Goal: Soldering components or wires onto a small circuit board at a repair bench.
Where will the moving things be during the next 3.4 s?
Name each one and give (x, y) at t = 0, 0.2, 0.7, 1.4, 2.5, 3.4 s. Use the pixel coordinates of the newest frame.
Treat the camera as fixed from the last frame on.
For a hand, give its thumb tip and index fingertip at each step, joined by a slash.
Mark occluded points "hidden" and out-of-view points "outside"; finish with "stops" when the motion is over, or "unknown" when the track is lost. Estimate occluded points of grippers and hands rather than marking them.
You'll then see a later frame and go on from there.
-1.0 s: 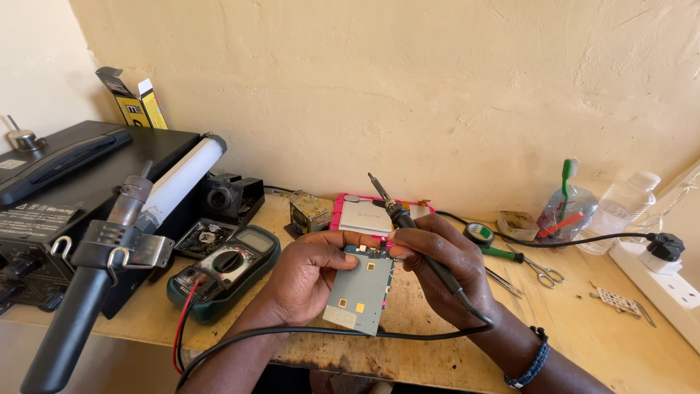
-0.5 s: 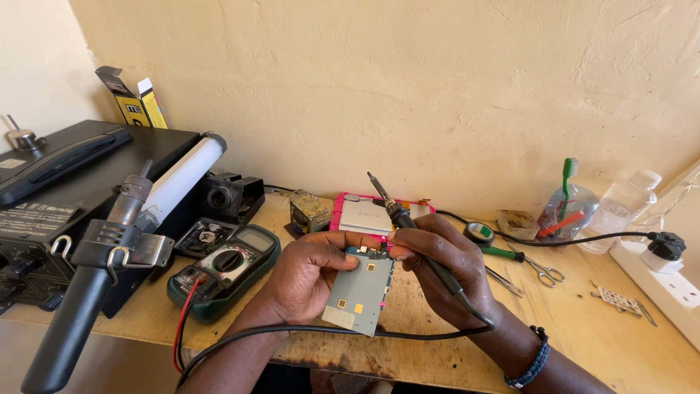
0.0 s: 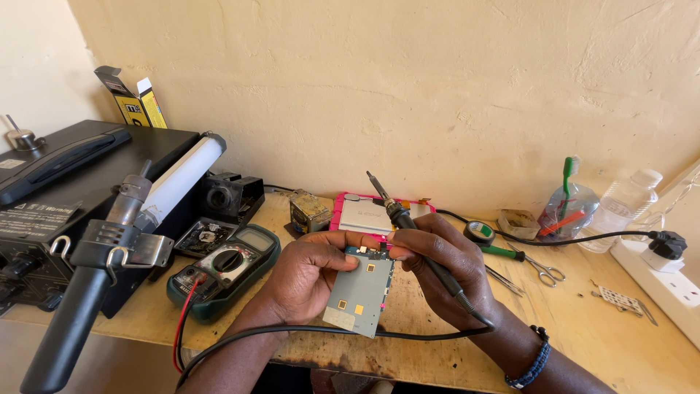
blue-grey circuit board: (359, 291) (359, 291) (364, 286) (367, 277) (366, 281) (379, 311)
black soldering iron: (419, 240) (419, 240) (419, 234) (416, 224) (417, 231) (456, 181)
left hand: (353, 262)/(371, 244) (353, 263)/(373, 243) (358, 258)/(375, 239) (353, 254)/(367, 238) (356, 250)/(367, 245) (369, 255)/(368, 267)
right hand: (402, 253)/(393, 239) (401, 253)/(393, 240) (405, 244)/(394, 235) (389, 245)/(389, 222) (385, 250)/(386, 227) (440, 177)/(429, 173)

